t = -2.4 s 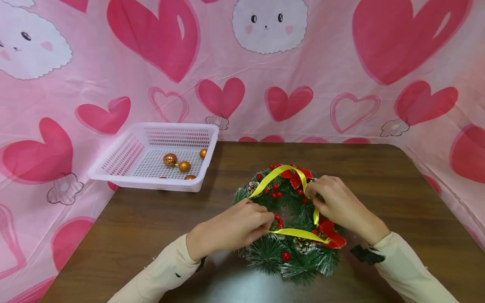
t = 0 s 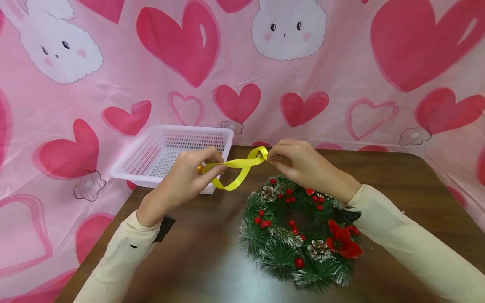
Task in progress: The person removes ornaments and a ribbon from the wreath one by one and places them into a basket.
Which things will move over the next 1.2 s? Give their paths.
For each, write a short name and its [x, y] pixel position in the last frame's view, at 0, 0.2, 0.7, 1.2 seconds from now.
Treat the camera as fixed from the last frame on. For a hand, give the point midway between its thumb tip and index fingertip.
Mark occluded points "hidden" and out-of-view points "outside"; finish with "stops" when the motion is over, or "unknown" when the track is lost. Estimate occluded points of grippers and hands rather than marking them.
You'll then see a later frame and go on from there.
yellow satin ribbon: [239, 165] [233, 160] [213, 148] [192, 127]
left hand: [224, 169] [217, 164] [200, 151] [177, 129]
right hand: [269, 165] [261, 161] [238, 150] [216, 136]

